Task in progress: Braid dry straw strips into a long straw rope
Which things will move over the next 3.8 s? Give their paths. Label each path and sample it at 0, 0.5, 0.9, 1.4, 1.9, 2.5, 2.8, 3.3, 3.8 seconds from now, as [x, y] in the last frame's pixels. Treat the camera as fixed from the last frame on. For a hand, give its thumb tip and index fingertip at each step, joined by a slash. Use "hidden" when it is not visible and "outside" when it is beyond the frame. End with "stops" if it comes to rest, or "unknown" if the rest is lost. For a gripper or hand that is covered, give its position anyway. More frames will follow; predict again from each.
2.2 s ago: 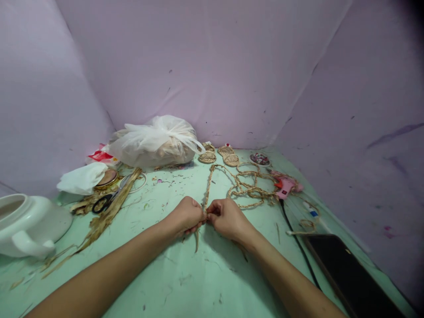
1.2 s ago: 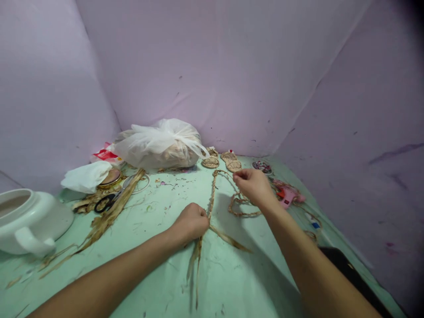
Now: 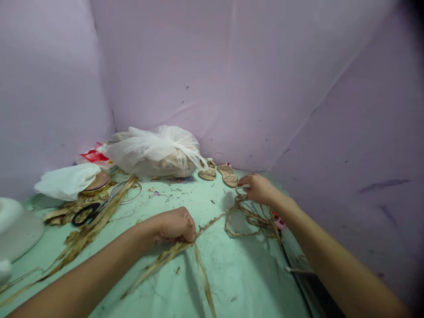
braided straw rope: [213, 221] [195, 201] [192, 179] [195, 196] [190, 224] [193, 219] [192, 218] [190, 215] [195, 213]
left hand: [190, 240]/[190, 242] [173, 211]/[167, 215] [169, 194]/[166, 199] [184, 228]/[180, 229] [180, 208]/[174, 210] [187, 212]/[186, 220] stops
right hand: [245, 193]/[237, 190] [217, 202]/[211, 190] [207, 190]/[207, 192] [200, 196]/[199, 206] [197, 230]/[196, 224] [192, 228]/[194, 225] [194, 223]/[198, 219] [194, 220]/[191, 221] [201, 220]/[201, 223]

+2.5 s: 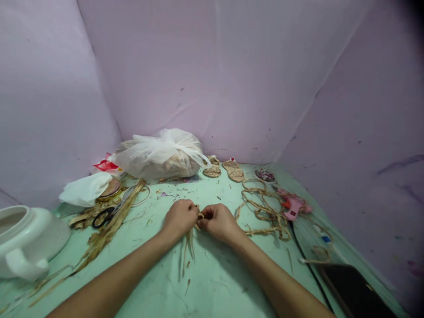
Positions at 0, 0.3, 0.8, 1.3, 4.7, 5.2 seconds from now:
braided straw rope: [199, 216] [199, 216] [197, 213] [200, 210] [219, 192] [220, 192]
left hand: [193, 210]/[193, 217] [191, 213]/[190, 220] [192, 214]/[191, 220] [192, 212]/[190, 217] [215, 190]/[214, 187] [215, 191]/[214, 188]
right hand: [199, 225]/[201, 222] [201, 220]/[204, 216] [201, 217]/[198, 218] [207, 217]/[208, 219] [225, 201]/[226, 204] [225, 208]/[224, 209]

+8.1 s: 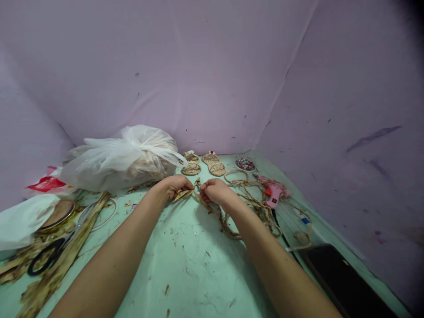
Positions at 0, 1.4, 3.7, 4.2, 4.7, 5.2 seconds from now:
braided straw rope: [198, 188] [214, 182] [199, 180] [197, 181] [198, 183] [196, 184]
left hand: [194, 190]/[191, 190] [195, 193]/[190, 191] [187, 192]/[189, 194] [191, 190]/[189, 194] [191, 197]/[190, 200] [190, 186]/[191, 189]
right hand: [204, 191]/[200, 190] [246, 161]/[241, 162] [191, 191]/[193, 188] [193, 192]/[193, 192] [195, 194]/[196, 193] [198, 194]/[197, 193]

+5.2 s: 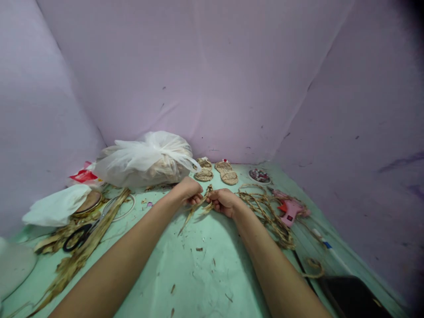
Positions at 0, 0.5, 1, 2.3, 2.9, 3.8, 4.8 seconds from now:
left hand: [202, 190]/[203, 194] [211, 201]/[207, 199] [208, 200]/[205, 199] [204, 194]/[199, 193] [206, 200]/[203, 200] [218, 214]/[219, 211] [210, 201]/[206, 200]
right hand: [210, 199]/[209, 199] [216, 203]/[213, 202] [207, 208]/[208, 203] [207, 202]/[209, 205] [204, 196]/[207, 198] [210, 198]/[213, 197] [215, 203]/[213, 202]

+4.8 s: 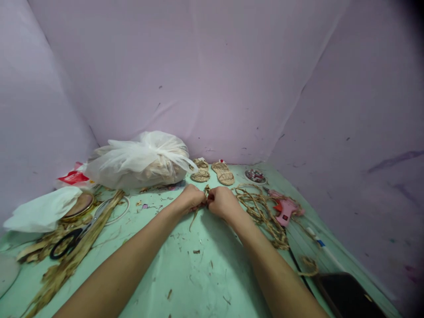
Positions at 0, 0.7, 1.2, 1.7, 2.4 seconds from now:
left hand: [207, 202]/[203, 202] [202, 203]/[198, 202] [201, 203]/[200, 203] [205, 208]/[204, 205] [109, 201]/[104, 202]
right hand: [212, 204]/[210, 203] [213, 195]/[214, 199] [205, 200]/[205, 202] stops

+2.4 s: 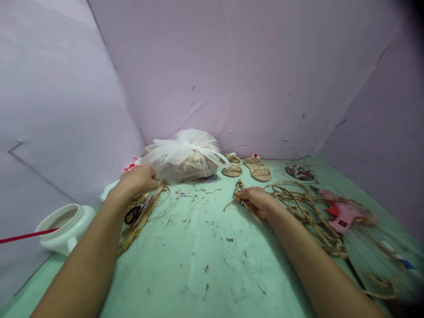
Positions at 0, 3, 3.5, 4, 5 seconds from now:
dry straw strip: hidden [222, 227] [223, 229] [229, 234] [265, 219]
left hand: [158, 187]/[154, 187] [234, 195]/[233, 196] [233, 200]/[237, 201] unknown

